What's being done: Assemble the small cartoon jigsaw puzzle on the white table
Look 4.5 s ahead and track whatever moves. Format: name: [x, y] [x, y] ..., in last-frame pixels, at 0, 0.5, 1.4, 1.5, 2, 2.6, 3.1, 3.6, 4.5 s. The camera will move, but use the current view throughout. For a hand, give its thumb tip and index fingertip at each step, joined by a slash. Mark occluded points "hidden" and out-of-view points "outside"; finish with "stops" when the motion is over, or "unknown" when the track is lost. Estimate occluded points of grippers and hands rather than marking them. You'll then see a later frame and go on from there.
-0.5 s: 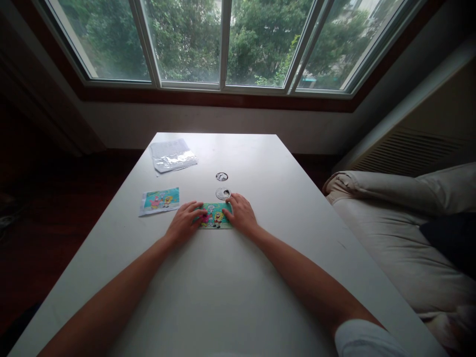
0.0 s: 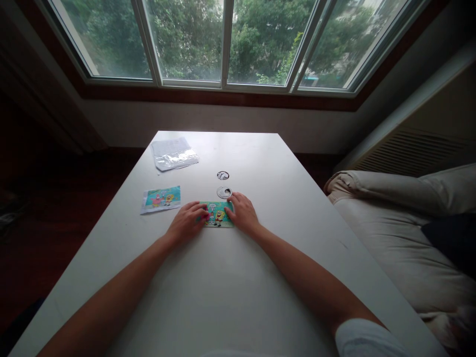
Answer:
left hand: [207, 219]/[210, 217] [207, 218]/[211, 211] [208, 218]/[212, 212] [208, 218]/[212, 211] [206, 217]/[210, 210] [206, 218]/[210, 210] [206, 217]/[208, 209] [205, 217]/[208, 209] [195, 212]/[200, 205]

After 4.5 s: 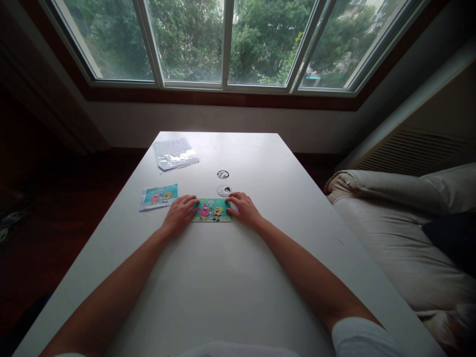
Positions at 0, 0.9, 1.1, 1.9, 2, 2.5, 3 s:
left hand: [196, 209]/[201, 203] [201, 214]/[205, 203] [202, 214]/[209, 205] [205, 218]/[215, 213] stops
right hand: [228, 210]/[225, 202] [229, 208]/[226, 202] [229, 208]/[226, 202] [223, 213]/[219, 207] [222, 213]/[218, 207] [222, 213]/[219, 206] [219, 216]/[215, 206]

